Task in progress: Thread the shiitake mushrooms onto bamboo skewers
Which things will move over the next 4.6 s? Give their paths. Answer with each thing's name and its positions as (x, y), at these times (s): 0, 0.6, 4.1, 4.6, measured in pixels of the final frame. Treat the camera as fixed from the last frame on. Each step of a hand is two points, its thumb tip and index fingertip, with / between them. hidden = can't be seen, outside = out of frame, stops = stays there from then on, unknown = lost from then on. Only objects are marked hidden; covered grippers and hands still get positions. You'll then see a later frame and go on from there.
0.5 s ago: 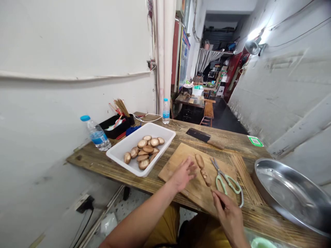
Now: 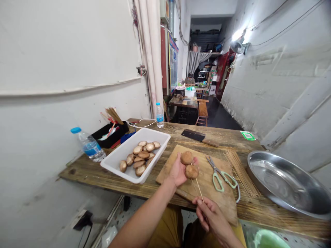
bamboo skewer with two shiitake mushrooms: (191, 169) (279, 171) (275, 175) (275, 175)
large shiitake mushroom: hidden hidden (167, 154) (180, 160)
right hand: (199, 199)/(194, 206) (302, 208)/(296, 208) unknown

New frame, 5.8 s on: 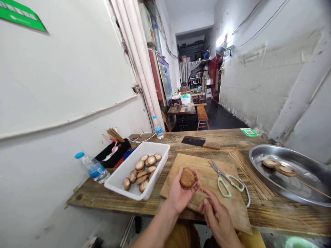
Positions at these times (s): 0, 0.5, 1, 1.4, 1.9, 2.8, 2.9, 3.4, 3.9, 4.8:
large shiitake mushroom: (187, 178) (189, 175) (176, 172) (169, 167) (177, 173) (181, 173) (181, 173) (183, 174) (183, 175) (185, 177)
thin bamboo skewer: (204, 192) (206, 198) (185, 182) (181, 183) (195, 197) (196, 193) (197, 194) (198, 195) (200, 196) (199, 199)
left hand: (183, 168)/(193, 169) (186, 169)/(190, 168) (176, 164)/(177, 163) (168, 158)/(171, 157) (176, 166)/(178, 165) (181, 165)/(181, 165) (181, 165)/(182, 165) (183, 167)/(185, 166) (186, 167)/(188, 167) (181, 165)/(186, 166)
right hand: (205, 201)/(199, 189) (208, 203)/(202, 196) (183, 183)/(180, 184) (182, 183)/(177, 182) (198, 208)/(195, 200) (201, 203)/(197, 196) stops

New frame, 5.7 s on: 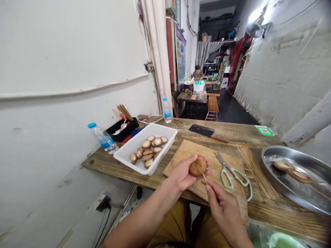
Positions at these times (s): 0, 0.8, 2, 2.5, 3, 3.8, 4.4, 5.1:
large shiitake mushroom: (198, 166) (194, 160) (195, 164) (196, 162) (201, 166) (193, 172) (194, 184) (199, 183)
small shiitake mushroom: hidden hidden hidden hidden hidden (165, 137) (180, 149) (181, 147)
thin bamboo skewer: (206, 183) (202, 173) (203, 178) (202, 172) (207, 175) (199, 182) (203, 196) (208, 196)
left hand: (197, 154)/(201, 156) (193, 145)/(201, 150) (196, 153)/(201, 156) (191, 153)/(198, 154) (164, 142)/(167, 138) (164, 133)/(166, 131) (179, 144)/(182, 143) (177, 140)/(185, 140)
right hand: (207, 187)/(202, 181) (205, 176)/(198, 175) (205, 184)/(199, 183) (201, 175)/(197, 177) (205, 178)/(204, 179) (199, 188)/(196, 188) (203, 202)/(199, 204) (209, 204)/(203, 202)

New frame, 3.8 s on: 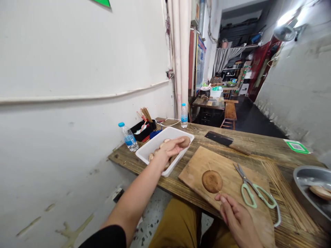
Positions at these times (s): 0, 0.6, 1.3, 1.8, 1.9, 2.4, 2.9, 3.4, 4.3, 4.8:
large shiitake mushroom: (212, 181) (215, 194) (220, 195) (218, 196) (218, 197) (219, 197) (220, 196) (219, 193) stops
small shiitake mushroom: (184, 142) (200, 156) (202, 154) (203, 156) (203, 157) (206, 158) (210, 159) (212, 160) (213, 162) (215, 163)
thin bamboo skewer: (219, 194) (225, 208) (230, 210) (228, 212) (228, 213) (230, 212) (230, 211) (227, 207) stops
left hand: (184, 138)/(185, 136) (199, 150)/(202, 150) (198, 147)/(206, 147) (201, 147)/(206, 149) (202, 147)/(207, 149) (205, 149)/(208, 150) (210, 152)/(212, 152) (213, 153)/(214, 154) (214, 155)/(216, 156) (216, 158)/(217, 158)
right hand: (220, 199)/(215, 199) (225, 215)/(220, 217) (231, 219)/(223, 216) (230, 222)/(221, 220) (230, 221)/(222, 220) (231, 218)/(225, 222) (230, 216)/(226, 222) (228, 215)/(222, 214) (228, 211)/(221, 211) (230, 213)/(221, 215)

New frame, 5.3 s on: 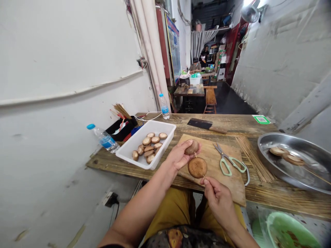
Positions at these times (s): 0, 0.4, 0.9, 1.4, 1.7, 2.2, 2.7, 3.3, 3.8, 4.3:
large shiitake mushroom: (198, 167) (196, 166) (199, 161) (202, 157) (197, 160) (186, 160) (184, 162) (187, 163) stops
small shiitake mushroom: (191, 147) (190, 147) (192, 145) (198, 142) (190, 145) (178, 150) (177, 152) (182, 153) stops
thin bamboo skewer: (204, 178) (203, 176) (206, 170) (206, 166) (199, 170) (197, 173) (190, 176) (194, 180) stops
left hand: (193, 141)/(195, 142) (191, 140)/(193, 141) (187, 135)/(194, 137) (194, 151)/(196, 147) (194, 153)/(196, 151) (185, 155)/(186, 154) (183, 156)/(185, 157) (187, 159)/(189, 154) (189, 159)/(188, 152) (188, 160)/(189, 155)
right hand: (204, 181)/(199, 185) (204, 179)/(199, 184) (207, 173)/(203, 178) (206, 171)/(202, 169) (199, 173)/(197, 170) (185, 153)/(187, 150) (199, 137)/(201, 134) (247, 159)/(250, 155) unknown

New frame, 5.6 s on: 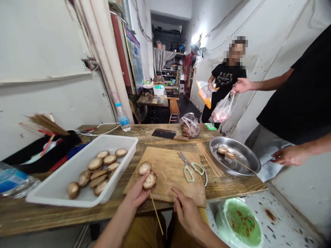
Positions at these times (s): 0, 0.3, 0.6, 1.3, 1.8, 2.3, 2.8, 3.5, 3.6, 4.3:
large shiitake mushroom: (149, 180) (155, 176) (155, 174) (155, 176) (157, 176) (160, 175) (161, 175) (160, 174) (159, 172) (149, 182)
small shiitake mushroom: (144, 169) (151, 164) (152, 163) (151, 163) (153, 162) (155, 160) (157, 158) (156, 157) (156, 157) (139, 168)
thin bamboo skewer: (154, 204) (159, 201) (157, 201) (158, 202) (159, 202) (161, 200) (162, 199) (160, 199) (161, 200) (156, 195)
thin bamboo skewer: (169, 185) (171, 192) (170, 197) (170, 196) (171, 198) (171, 196) (170, 195) (168, 190) (169, 189) (162, 198)
left hand: (151, 173)/(152, 171) (155, 168)/(157, 167) (156, 166)/(158, 165) (157, 166)/(159, 165) (160, 166)/(161, 166) (163, 167)/(164, 165) (165, 166)/(166, 165) (162, 164)/(166, 161) (155, 158)/(162, 158) (128, 156)/(142, 155)
right hand: (177, 198)/(170, 190) (176, 206)/(172, 197) (176, 213)/(172, 201) (176, 211)/(171, 200) (176, 209)/(170, 198) (175, 205)/(168, 199) (172, 199)/(165, 197) (172, 195)/(164, 192) (171, 197)/(164, 192) (167, 206)/(159, 198)

